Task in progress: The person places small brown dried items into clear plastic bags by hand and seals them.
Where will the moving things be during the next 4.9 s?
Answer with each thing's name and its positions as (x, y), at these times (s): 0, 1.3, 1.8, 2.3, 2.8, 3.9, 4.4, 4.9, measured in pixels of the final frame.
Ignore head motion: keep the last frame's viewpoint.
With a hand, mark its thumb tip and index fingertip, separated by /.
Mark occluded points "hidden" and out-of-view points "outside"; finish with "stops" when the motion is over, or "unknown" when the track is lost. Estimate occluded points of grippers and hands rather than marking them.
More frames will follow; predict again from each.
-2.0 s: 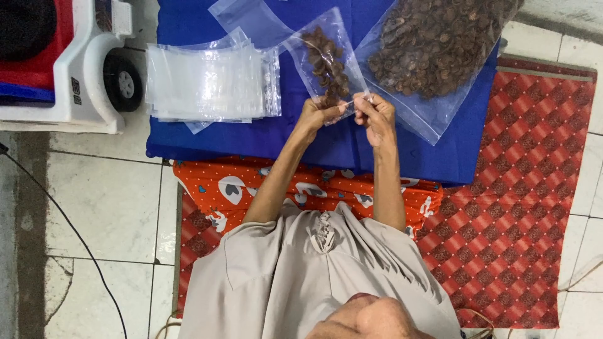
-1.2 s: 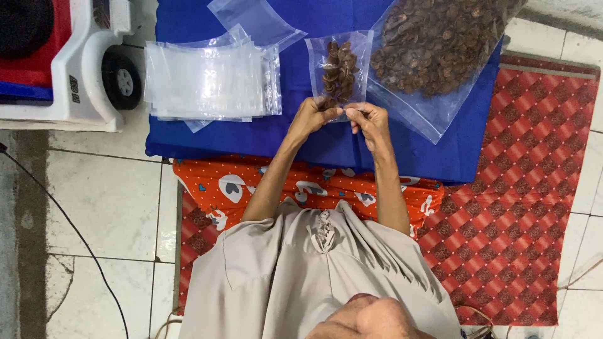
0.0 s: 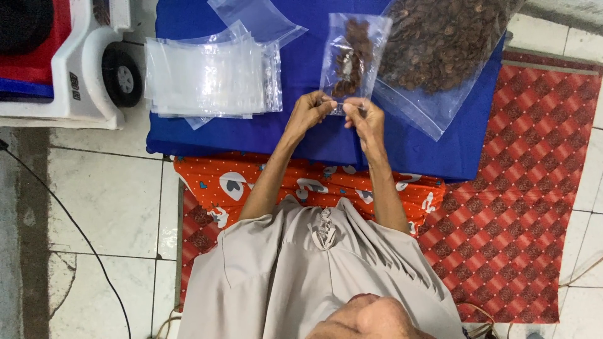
small clear zip bag: (257, 19) (257, 19) (252, 18) (334, 67) (366, 86) (357, 60) (346, 61) (348, 61)
left hand: (334, 104)/(331, 106) (323, 98)/(330, 92) (323, 99)/(328, 99) (284, 78)/(320, 76) (325, 80)/(332, 77) (333, 83)/(329, 64) (356, 98)/(359, 91) (356, 95)/(361, 93)

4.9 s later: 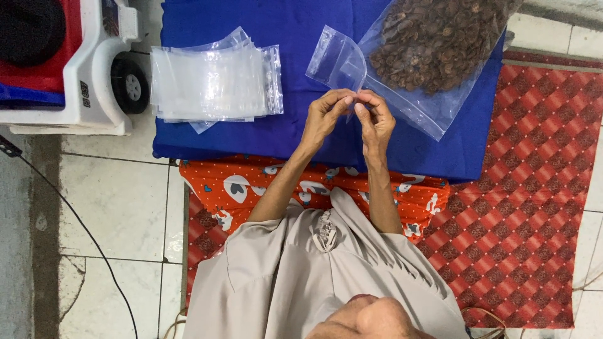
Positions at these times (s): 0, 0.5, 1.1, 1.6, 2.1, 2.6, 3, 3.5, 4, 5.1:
small clear zip bag: (343, 65) (341, 65) (341, 66) (342, 69) (349, 114) (348, 115) (347, 114) (348, 116) (350, 118) (342, 104)
left hand: (351, 98)/(357, 96) (352, 102)/(352, 97) (354, 107)/(352, 98) (346, 108)/(350, 103) (341, 108)/(349, 98) (341, 111)/(350, 101) (342, 111)/(347, 98) (344, 114)/(345, 102) (344, 116)/(347, 108) (337, 122)/(335, 120)
right hand: (358, 105)/(361, 96) (354, 109)/(358, 98) (357, 110)/(356, 105) (353, 111)/(357, 100) (349, 114)/(351, 113) (354, 114)/(354, 111) (355, 116)/(355, 107) (355, 120)/(356, 111) (355, 122)/(354, 112) (335, 131)/(342, 116)

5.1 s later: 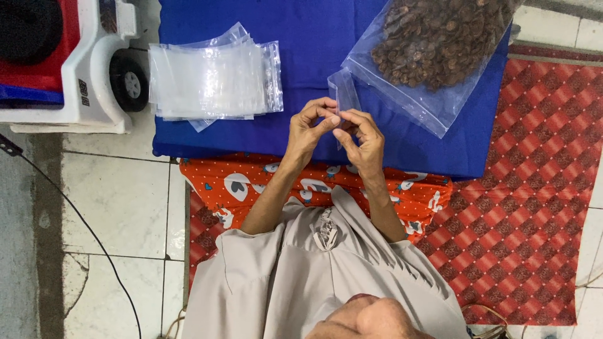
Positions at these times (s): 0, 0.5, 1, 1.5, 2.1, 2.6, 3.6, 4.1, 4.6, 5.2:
small clear zip bag: (344, 100) (352, 102) (351, 100) (352, 101) (352, 101) (351, 103) (340, 99) (338, 72) (330, 86) (317, 81)
left hand: (339, 118)/(337, 116) (343, 123)/(342, 115) (346, 128)/(343, 116) (344, 127)/(342, 116) (342, 126)/(340, 117) (341, 125)/(340, 115) (316, 134)/(327, 110) (323, 124)/(323, 107) (320, 129)/(317, 99) (309, 114)/(300, 87)
right hand: (337, 128)/(344, 112) (346, 121)/(345, 114) (346, 119)/(348, 116) (347, 117)/(346, 115) (346, 118)/(346, 115) (347, 117)/(344, 116) (324, 134)/(322, 134) (336, 118)/(327, 107) (345, 109)/(337, 99) (311, 155)/(313, 135)

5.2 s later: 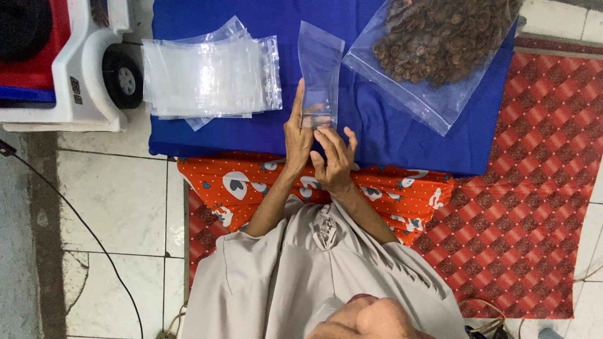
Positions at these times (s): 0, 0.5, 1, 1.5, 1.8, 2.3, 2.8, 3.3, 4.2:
small clear zip bag: (319, 75) (333, 80) (330, 67) (339, 26) (337, 22) (340, 14) stops
left hand: (311, 110)/(302, 81) (345, 132)/(329, 88) (335, 97)/(333, 59) (338, 29)/(358, 24) (338, 26)/(356, 21) (329, 27)/(363, 12) (327, 22)/(360, 10) (330, 17)/(361, 9) (330, 18)/(358, 12)
right hand: (313, 153)/(315, 132) (325, 136)/(331, 96) (327, 131)/(332, 87) (369, 123)/(370, 108) (395, 113)/(403, 98) (404, 82)/(429, 63) (429, 25)/(456, 8) (409, 48)/(428, 36) (395, 103)/(399, 93)

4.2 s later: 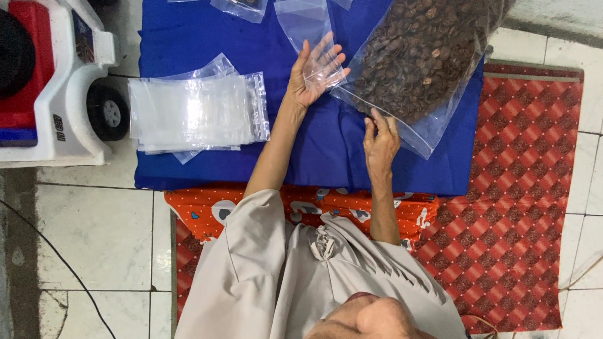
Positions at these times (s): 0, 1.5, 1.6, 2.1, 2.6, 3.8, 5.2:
small brown dried piece: hidden hidden hidden hidden (363, 117) (335, 104) hidden
right hand: (371, 118)/(374, 109) (361, 117)/(373, 112) (361, 117)/(370, 112) (361, 115)/(372, 108) (358, 112)/(363, 107) (336, 109)/(336, 103) (366, 118)/(375, 113)

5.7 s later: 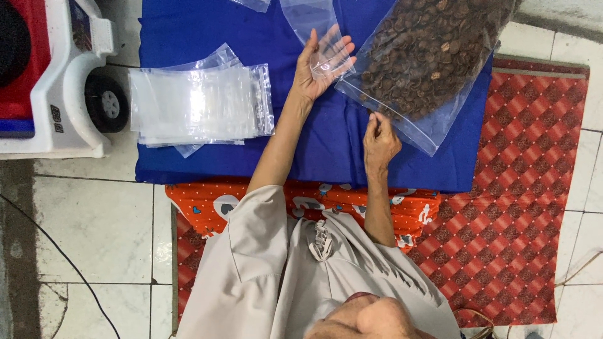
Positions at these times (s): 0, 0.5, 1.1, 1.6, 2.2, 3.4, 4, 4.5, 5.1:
small brown dried piece: (373, 112) (330, 78) hidden hidden hidden hidden hidden hidden hidden
small brown dried piece: hidden hidden hidden hidden hidden (376, 116) (341, 94) (336, 81) hidden
right hand: (373, 116)/(375, 115) (337, 80)/(340, 79) (342, 110)/(340, 101) (370, 106)/(373, 94) (363, 104)/(371, 97) (372, 113)/(376, 108) (343, 99)/(344, 95) (329, 84)/(340, 68) (384, 121)/(390, 112)

